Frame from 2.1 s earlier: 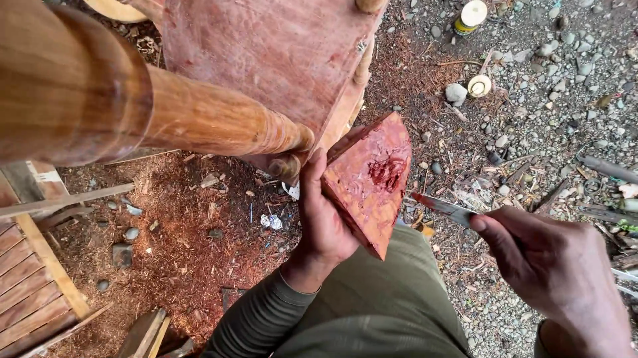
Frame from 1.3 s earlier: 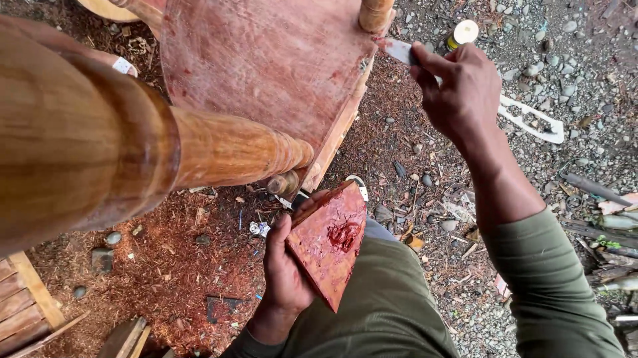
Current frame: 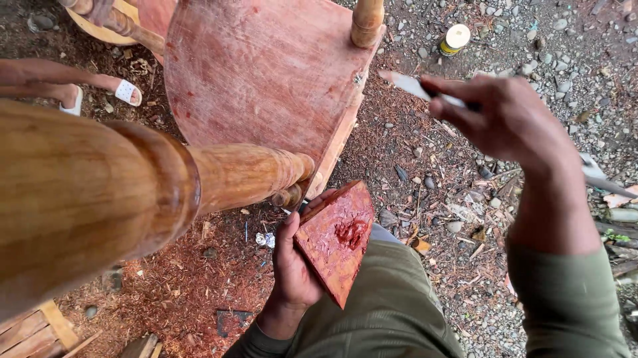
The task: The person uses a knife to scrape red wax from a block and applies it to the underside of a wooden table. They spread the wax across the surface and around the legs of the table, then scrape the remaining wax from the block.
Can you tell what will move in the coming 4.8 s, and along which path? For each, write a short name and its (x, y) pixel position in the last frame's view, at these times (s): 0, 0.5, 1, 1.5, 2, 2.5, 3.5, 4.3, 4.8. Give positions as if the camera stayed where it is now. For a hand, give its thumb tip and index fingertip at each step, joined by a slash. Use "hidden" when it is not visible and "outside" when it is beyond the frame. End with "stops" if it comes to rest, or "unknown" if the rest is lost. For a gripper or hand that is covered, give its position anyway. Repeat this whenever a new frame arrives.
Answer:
triangular wooden block with red wax: (338, 240) (366, 207) (358, 223) (341, 229) (328, 235) (328, 239) (332, 238) (326, 235) (326, 239)
long metal knife: (434, 94) (454, 217) (444, 218) (428, 210) (425, 142) (402, 57) (411, 64) (407, 47) (403, 49)
left hand: (294, 212)/(334, 190) (315, 194)/(350, 159) (303, 226)/(339, 175) (286, 231)/(322, 184) (276, 231)/(307, 191) (280, 233)/(314, 193) (283, 231)/(319, 190) (276, 225)/(309, 189) (279, 226)/(314, 190)
right hand: (434, 106)/(428, 80) (471, 246)/(454, 207) (459, 242)/(444, 207) (435, 237)/(432, 202) (437, 162)/(427, 138) (403, 63)/(405, 51) (409, 60)/(412, 80) (415, 47)/(419, 53) (435, 52)/(417, 51)

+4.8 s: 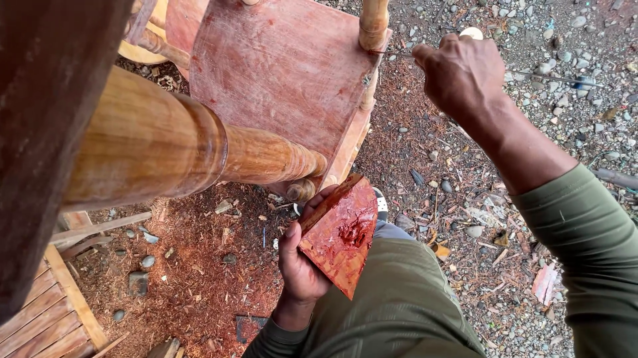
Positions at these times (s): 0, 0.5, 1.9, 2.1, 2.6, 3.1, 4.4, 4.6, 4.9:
triangular wooden block with red wax: (341, 236) (344, 234) (343, 239) (337, 237) (372, 222) (382, 228) (380, 212) (372, 211) (362, 227)
long metal knife: (411, 56) (414, 61) (415, 61) (422, 61) (441, 195) (451, 208) (535, 170) (506, 167) (433, 91)
left hand: (295, 224)/(329, 190) (298, 221)/(331, 189) (297, 228)/(325, 196) (291, 228)/(320, 197) (326, 189)/(386, 184) (342, 182)/(402, 190) (327, 172)/(343, 185) (328, 174)/(383, 166) (321, 195)/(364, 182)
right hand: (443, 56)/(425, 56) (434, 55)/(440, 73) (421, 62)/(422, 57) (431, 68)/(423, 58) (453, 210)/(447, 182) (457, 220)/(457, 193) (532, 200)/(524, 181) (505, 186)/(511, 151) (440, 103)/(437, 80)

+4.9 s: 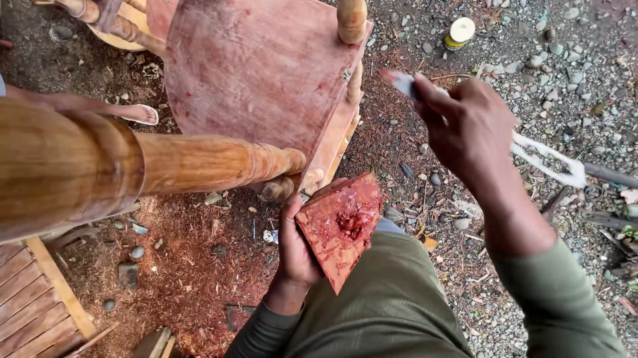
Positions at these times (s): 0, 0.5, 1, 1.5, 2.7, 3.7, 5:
triangular wooden block with red wax: (340, 228) (326, 234) (326, 233) (324, 234) (324, 232) (321, 230) (227, 273)
long metal knife: (415, 88) (383, 57) (383, 55) (383, 52) (380, 53) (378, 50) (481, 201)
left hand: (299, 195)/(344, 182) (282, 205)/(327, 190) (283, 204)/(328, 187) (283, 207)/(327, 190) (283, 206)/(328, 192) (278, 203)/(323, 188) (168, 266)/(229, 232)
right hand: (421, 101)/(418, 77) (384, 65)/(381, 49) (384, 58)/(384, 53) (385, 58)/(385, 45) (383, 59)/(380, 46) (383, 58)/(381, 44) (490, 193)/(471, 194)

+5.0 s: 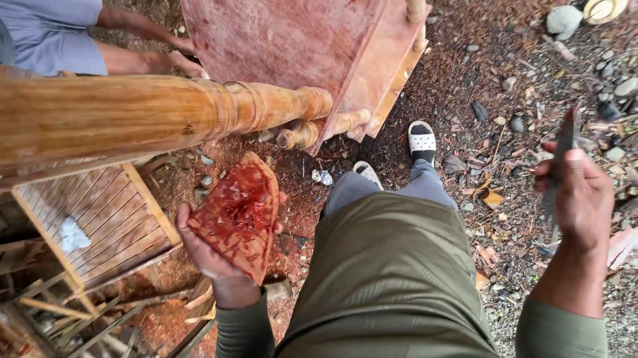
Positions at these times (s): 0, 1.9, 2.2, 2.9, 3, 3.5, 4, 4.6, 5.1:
triangular wooden block with red wax: (239, 217) hidden hidden (184, 241) (166, 247) (155, 234) (154, 236) (178, 241) (158, 212)
long metal knife: (561, 159) outside outside (480, 225) (439, 247) (294, 303) (263, 284) (320, 209) (293, 181)
right hand: (577, 150)/(549, 149) outside/(617, 221) outside/(623, 137) (491, 246)/(501, 196) (438, 259)/(471, 204) (262, 318)/(315, 299) (241, 291)/(282, 287) (313, 221)/(322, 228) (285, 195)/(301, 193)

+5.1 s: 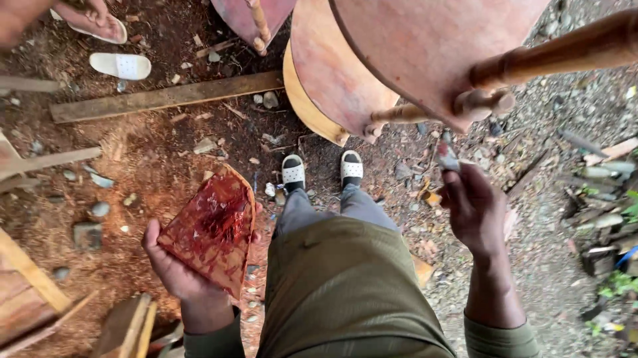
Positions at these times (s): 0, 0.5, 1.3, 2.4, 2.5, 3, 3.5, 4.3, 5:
triangular wooden block with red wax: (212, 229) (185, 196) (147, 27) outside outside outside outside outside outside
long metal knife: (450, 162) (434, 193) (444, 119) (435, 109) (434, 113) (435, 117) (439, 110) (442, 114) (435, 108)
left hand: (153, 225)/(192, 197) (116, 167)/(161, 153) outside outside outside outside outside outside outside
right hand: (448, 177)/(449, 177) (433, 177)/(445, 147) (428, 128)/(450, 120) (419, 110)/(446, 113) (418, 114)/(447, 114) (411, 130)/(448, 115) (416, 135)/(454, 117) (430, 128)/(456, 112) (425, 115)/(450, 98)

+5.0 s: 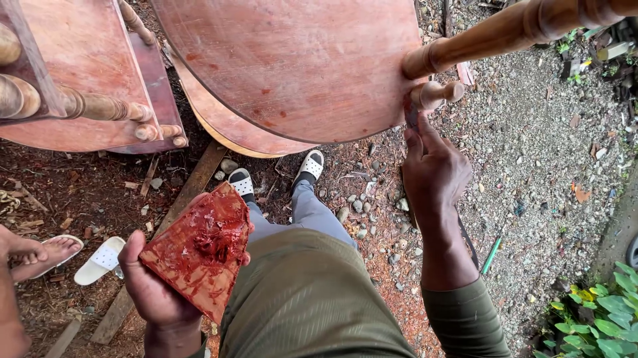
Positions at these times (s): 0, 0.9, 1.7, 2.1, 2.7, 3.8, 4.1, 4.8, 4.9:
triangular wooden block with red wax: (199, 250) (195, 260) (194, 261) (190, 272) (196, 273) (203, 273) (204, 270) (202, 275) (204, 277)
long metal knife: (413, 121) (401, 100) (393, 101) (397, 109) (400, 106) (393, 109) stops
left hand: (137, 233)/(200, 195) (130, 243)/(194, 207) (128, 246)/(195, 209) (123, 258)/(191, 218) (130, 259)/(194, 216) (138, 259)/(200, 218) (140, 256)/(202, 213) (137, 260)/(200, 218) (137, 261)/(201, 219)
right hand: (410, 131)/(417, 107) (423, 122)/(405, 97) (412, 132)/(394, 101) (425, 139)/(403, 107) (401, 116)/(408, 98) (398, 117)/(399, 99) (398, 116)/(399, 98) (405, 117)/(410, 99) (402, 119)/(408, 101)

